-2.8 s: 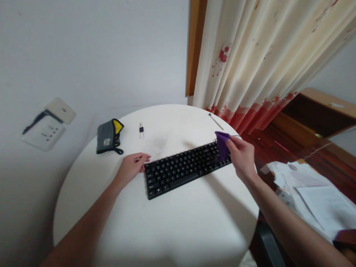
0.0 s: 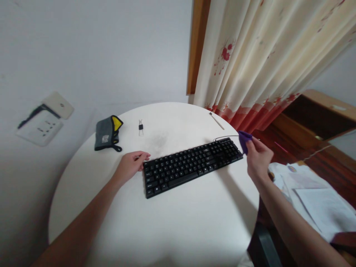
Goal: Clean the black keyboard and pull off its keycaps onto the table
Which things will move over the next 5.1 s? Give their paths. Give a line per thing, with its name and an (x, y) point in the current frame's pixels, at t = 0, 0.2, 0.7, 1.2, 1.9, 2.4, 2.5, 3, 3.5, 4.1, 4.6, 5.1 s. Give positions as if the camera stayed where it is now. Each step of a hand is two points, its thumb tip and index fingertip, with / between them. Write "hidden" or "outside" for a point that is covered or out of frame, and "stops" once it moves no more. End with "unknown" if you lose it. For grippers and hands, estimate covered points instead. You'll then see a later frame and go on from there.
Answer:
purple cloth: (244, 141) (234, 143) (207, 144) (217, 139) (253, 138) (229, 142) (224, 145) (254, 141) (237, 151) (208, 169) (249, 144) (229, 159)
right hand: (245, 140)/(244, 135) (237, 144)/(235, 139) (212, 145)/(208, 141) (221, 140)/(218, 136) (259, 134)/(258, 130) (229, 144)/(226, 140) (224, 147)/(220, 143) (260, 136)/(260, 131) (237, 155)/(235, 149) (212, 173)/(207, 167) (252, 146)/(251, 142) (223, 161)/(220, 155)

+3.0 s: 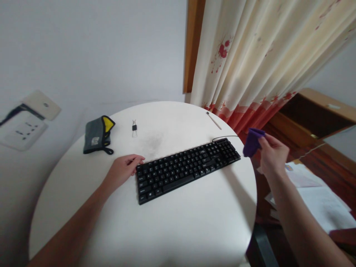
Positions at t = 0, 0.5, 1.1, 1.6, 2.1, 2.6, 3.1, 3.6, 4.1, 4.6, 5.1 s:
purple cloth: (253, 142) (235, 152) (205, 173) (247, 145) (227, 161) (189, 176) (244, 138) (238, 148) (242, 157) (230, 171) (177, 198)
right hand: (258, 137)/(258, 132) (235, 157)/(233, 150) (208, 177)/(203, 170) (250, 148)/(249, 143) (220, 163)/(217, 157) (192, 177)/(186, 172) (247, 138)/(246, 135) (241, 149)/(238, 147) (245, 160)/(242, 157) (225, 173)/(223, 166) (167, 211)/(156, 203)

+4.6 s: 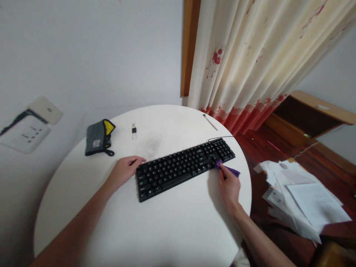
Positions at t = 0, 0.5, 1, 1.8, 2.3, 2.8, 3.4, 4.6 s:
purple cloth: (225, 168) (176, 196) (206, 175) (143, 199) (203, 141) (171, 167) (152, 149) (126, 176)
left hand: (144, 160)/(146, 163) (144, 161)/(147, 164) (142, 161)/(146, 164) (140, 163)/(146, 164) (140, 161)/(145, 163) (139, 160)/(144, 162) (131, 158)/(137, 160) (128, 157)/(134, 158)
right hand: (221, 170)/(219, 164) (167, 207)/(156, 201) (209, 170)/(206, 165) (131, 216)/(115, 217) (203, 144)/(202, 140) (160, 175)/(151, 173) (155, 151)/(149, 149) (132, 171)/(122, 179)

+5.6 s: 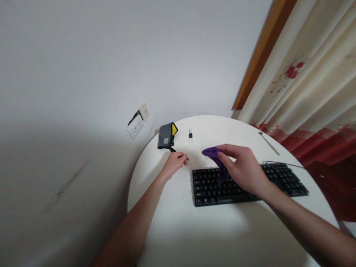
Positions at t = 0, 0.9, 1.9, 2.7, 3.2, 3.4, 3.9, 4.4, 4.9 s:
purple cloth: (216, 158) (216, 164) (278, 167) (255, 212) (277, 145) (266, 138) (263, 118) (260, 126) (254, 133)
left hand: (188, 157)/(189, 162) (199, 171)/(198, 169) (200, 168)/(199, 172) (200, 164)/(197, 171) stops
right hand: (216, 154)/(208, 154) (220, 166)/(212, 167) (271, 172)/(264, 166) (251, 197)/(243, 197) (277, 138)/(275, 138) (264, 132)/(264, 132) (268, 117)/(269, 116) (267, 122)/(271, 121) (261, 132)/(257, 131)

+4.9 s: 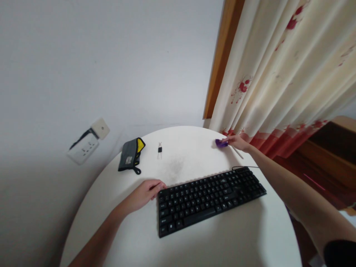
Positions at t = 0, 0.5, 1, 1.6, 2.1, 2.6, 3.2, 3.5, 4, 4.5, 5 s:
black wire keycap puller: (160, 150) (160, 150) (160, 150) (160, 150) (161, 153) (203, 176) (196, 173) (204, 182) (189, 180) (183, 192) (179, 195)
black keyboard: (210, 198) (210, 198) (210, 198) (210, 198) (210, 198) (210, 198) (219, 198) (231, 210) (233, 213) stops
left hand: (165, 185)/(166, 193) (165, 184)/(166, 192) (164, 182)/(166, 190) (167, 159)/(166, 154) (160, 156)/(164, 154) (190, 180)/(189, 174) (167, 199)/(170, 193) (173, 209)/(175, 202) (170, 213)/(175, 204) (169, 212)/(173, 203) (172, 212)/(170, 207)
right hand: (227, 141)/(224, 140) (219, 151)/(218, 146) (217, 147)/(218, 143) (204, 183)/(199, 177) (201, 193)/(194, 192) (195, 175)/(190, 175) (192, 173)/(188, 174) (199, 181)/(195, 184) (183, 181)/(180, 188) (177, 195)/(177, 200) (173, 200)/(173, 205)

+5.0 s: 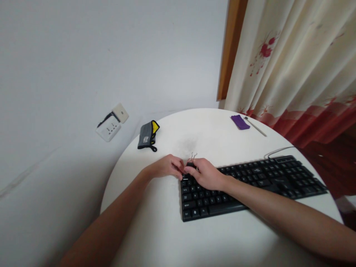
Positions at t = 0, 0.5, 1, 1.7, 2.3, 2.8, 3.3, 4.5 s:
black wire keycap puller: (190, 165) (186, 169) (188, 169) (188, 162) (198, 150) (200, 149) (200, 150) (207, 146)
black keycap: hidden hidden hidden (183, 173) (187, 157) (187, 153) (186, 154) (182, 147)
left hand: (184, 181)/(183, 177) (184, 179)/(182, 178) (182, 181)/(183, 177) (183, 183)/(187, 176) (188, 161)/(190, 157) (186, 154)/(188, 153) (187, 157)/(186, 154) (182, 150)/(180, 150)
right hand: (185, 169)/(185, 175) (183, 175)/(184, 178) (183, 171)/(186, 178) (182, 167)/(188, 177) (192, 151)/(189, 159) (193, 147)/(189, 153) (193, 149)/(189, 156) (201, 143)/(196, 150)

